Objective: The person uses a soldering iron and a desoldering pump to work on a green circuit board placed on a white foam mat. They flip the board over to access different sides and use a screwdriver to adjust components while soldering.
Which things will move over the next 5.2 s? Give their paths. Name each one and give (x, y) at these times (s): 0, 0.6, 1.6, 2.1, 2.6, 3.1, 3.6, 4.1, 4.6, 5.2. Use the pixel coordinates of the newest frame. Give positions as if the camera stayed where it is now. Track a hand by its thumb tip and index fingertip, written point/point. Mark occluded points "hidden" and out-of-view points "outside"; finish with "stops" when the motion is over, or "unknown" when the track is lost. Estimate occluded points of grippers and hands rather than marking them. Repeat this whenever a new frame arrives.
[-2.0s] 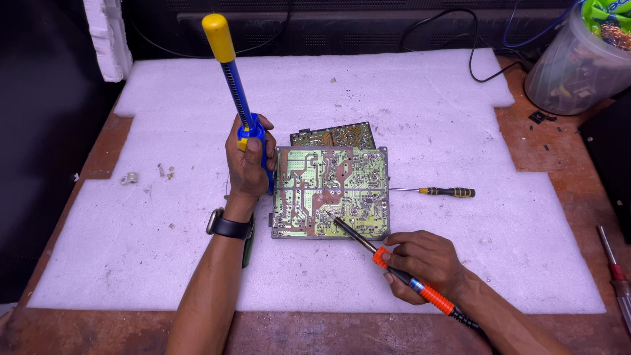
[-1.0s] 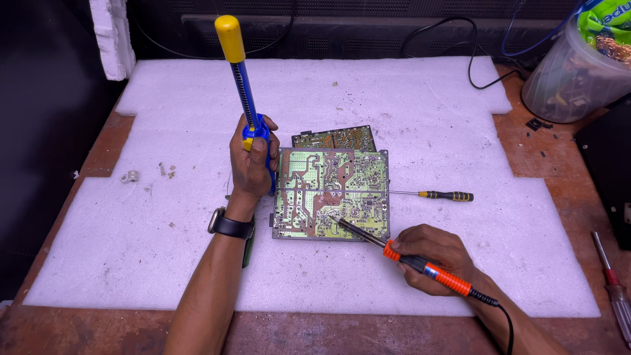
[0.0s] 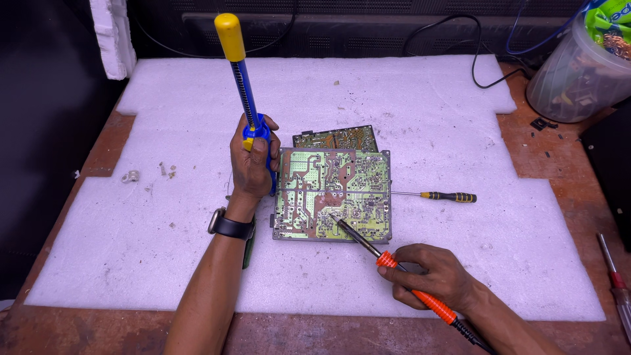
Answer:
blue and yellow desoldering pump: (254, 127) (254, 127) (249, 131) (250, 131) (250, 135) stops
orange-handled soldering iron: (395, 269) (392, 268) (394, 266) (398, 265) (384, 267) (379, 267) stops
right hand: (401, 272)/(382, 270) (389, 274)/(381, 267) (392, 277)/(387, 266) (397, 272)/(393, 263) (382, 278)/(377, 265) (377, 280)/(374, 266) stops

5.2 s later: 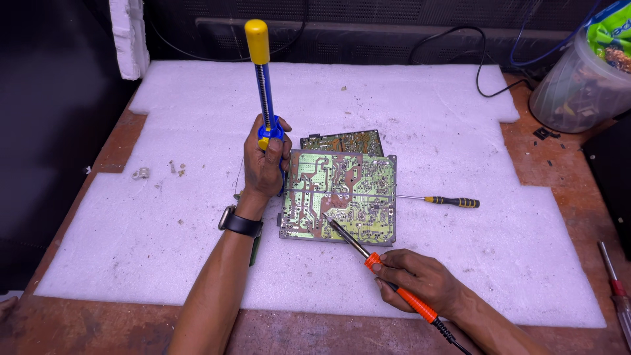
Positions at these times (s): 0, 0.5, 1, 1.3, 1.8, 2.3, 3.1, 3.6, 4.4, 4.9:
blue and yellow desoldering pump: (270, 131) (270, 138) (275, 165) (282, 180) stops
orange-handled soldering iron: (382, 269) (397, 265) (409, 265) (432, 245) (460, 227) (460, 226) (369, 200) (392, 198) (392, 198) (378, 206)
large green and brown circuit board: (339, 196) (339, 196) (339, 196) (340, 198) (343, 196) (319, 204) (283, 229) (294, 213) (318, 200) (326, 183)
left hand: (275, 138)/(287, 131) (275, 138)/(284, 129) (277, 150)/(253, 130) (284, 167)/(278, 147) (300, 182)/(290, 188) (298, 177)/(284, 189) (265, 204)/(277, 174) (300, 184)/(272, 119) (322, 180)/(281, 140) (332, 142)/(288, 120)
right hand: (380, 281)/(377, 270) (395, 274)/(394, 261) (401, 268)/(406, 255) (426, 251)/(434, 232) (498, 247)/(454, 211) (473, 238)/(462, 211) (381, 206)/(359, 192) (439, 208)/(436, 185) (409, 216)/(418, 197) (381, 226)/(380, 202)

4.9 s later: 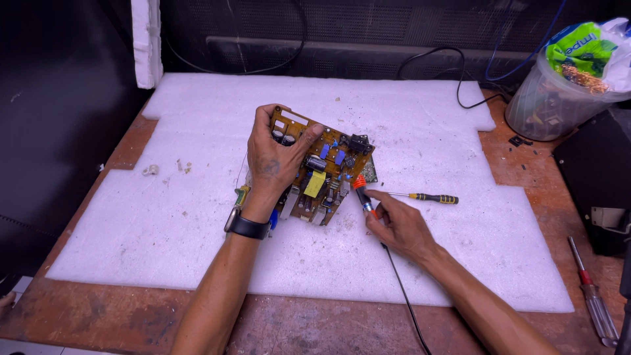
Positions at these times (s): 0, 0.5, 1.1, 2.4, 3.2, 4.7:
large green and brown circuit board: (317, 166) (313, 161) (309, 163) (324, 166) (329, 169) (319, 174)
black and yellow screwdriver: (418, 196) (418, 196) (416, 202) (397, 153) (394, 137) (366, 186)
left hand: (322, 131)/(286, 114) (303, 125)/(284, 99) (300, 129)/(288, 103) (319, 146)/(304, 114) (325, 159)/(307, 121) (371, 194)/(322, 117)
right hand: (368, 216)/(368, 194) (371, 214)/(375, 192) (440, 211)/(439, 200) (407, 141)/(418, 144) (398, 115)/(399, 127) (338, 176)/(342, 182)

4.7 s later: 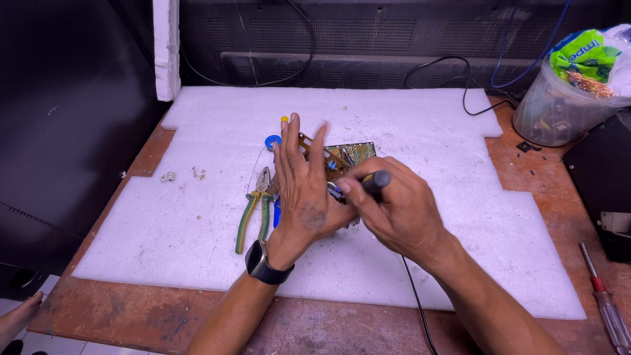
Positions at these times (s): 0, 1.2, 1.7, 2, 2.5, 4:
orange-handled soldering iron: (355, 184) (355, 184) (355, 184) (355, 184) (355, 184) (386, 183)
large green and brown circuit board: (323, 177) (301, 192) (333, 192) (334, 189) (321, 202) (286, 185)
black and yellow screwdriver: (362, 185) (272, 180) (334, 164) (349, 167) (311, 178) (194, 184)
left hand: (373, 197)/(326, 125) (314, 166)/(293, 118) (349, 186)/(337, 122) (343, 186)/(336, 121) (332, 192)/(292, 107) (240, 188)/(230, 127)
right hand: (340, 179)/(344, 184) (323, 222)/(314, 195) (326, 180)/(328, 124) (336, 176)/(341, 145) (304, 193)/(303, 167) (389, 205)/(393, 191)

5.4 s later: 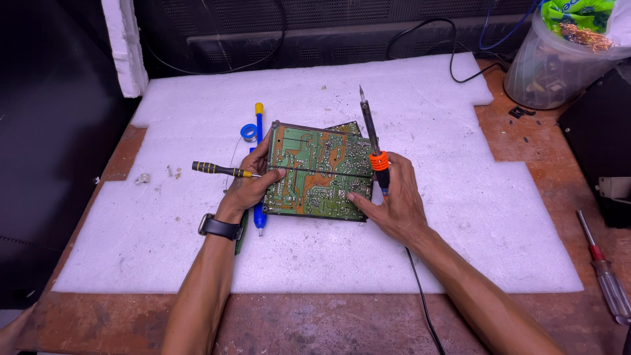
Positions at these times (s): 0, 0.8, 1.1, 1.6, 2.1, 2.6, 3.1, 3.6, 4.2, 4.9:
blue and yellow desoldering pump: (258, 160) (258, 160) (258, 160) (258, 160) (258, 160) (258, 160) (257, 162) (246, 139) (327, 248) (331, 265)
orange-handled soldering iron: (382, 172) (353, 145) (354, 144) (370, 140) (386, 145) (401, 186) (368, 240) (389, 218) (423, 202) (381, 223)
black and yellow screwdriver: (238, 173) (238, 169) (238, 167) (216, 155) (249, 195) (302, 232) (294, 230) stops
left hand: (288, 173)/(277, 126) (289, 172)/(279, 126) (289, 170)/(282, 126) (235, 132)/(243, 129) (268, 193)/(245, 163) (299, 240)/(296, 232) (261, 171)/(252, 174) (260, 149)/(246, 157) (318, 257)/(320, 230) (363, 299)/(363, 250)
right hand: (350, 194)/(376, 178) (325, 191)/(351, 153) (324, 190)/(350, 153) (333, 184)/(362, 151) (374, 161)/(380, 138) (435, 202)/(397, 183) (354, 259)/(362, 245) (382, 226)/(376, 220) (433, 220)/(417, 209) (389, 269)/(378, 226)

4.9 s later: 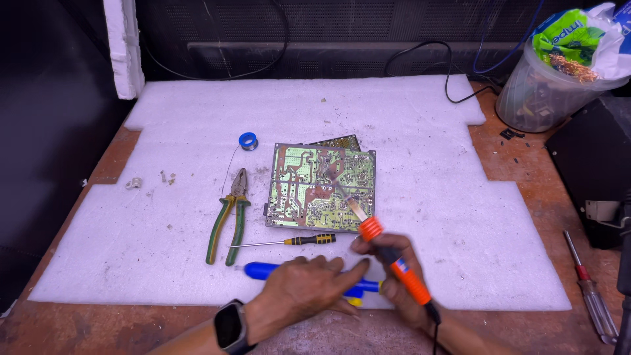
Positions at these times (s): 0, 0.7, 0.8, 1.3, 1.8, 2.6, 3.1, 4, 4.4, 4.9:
blue and yellow desoldering pump: (325, 281) (234, 182) (213, 170) (260, 133) (264, 136) (265, 142) (266, 142) (258, 134) (246, 129) (246, 130)
orange-handled soldering iron: (380, 241) (379, 247) (364, 267) (356, 278) (352, 276) (353, 279) (352, 278) (355, 275) (362, 270) (366, 268)
left hand: (357, 316)/(358, 266) (241, 200)/(246, 170) (211, 187)/(226, 154) (254, 144)/(271, 119) (259, 147)/(274, 120) (258, 155)/(276, 125) (259, 155)/(276, 123) (249, 147)/(271, 120) (232, 138)/(258, 114) (234, 136)/(259, 114)
right hand: (388, 288)/(376, 242) (369, 262)/(369, 264) (349, 285)/(360, 283) (341, 293)/(352, 290) (337, 292)/(348, 287) (338, 294)/(348, 288) (341, 291)/(347, 287) (348, 285)/(344, 281) (357, 280)/(349, 268) (369, 274)/(352, 264)

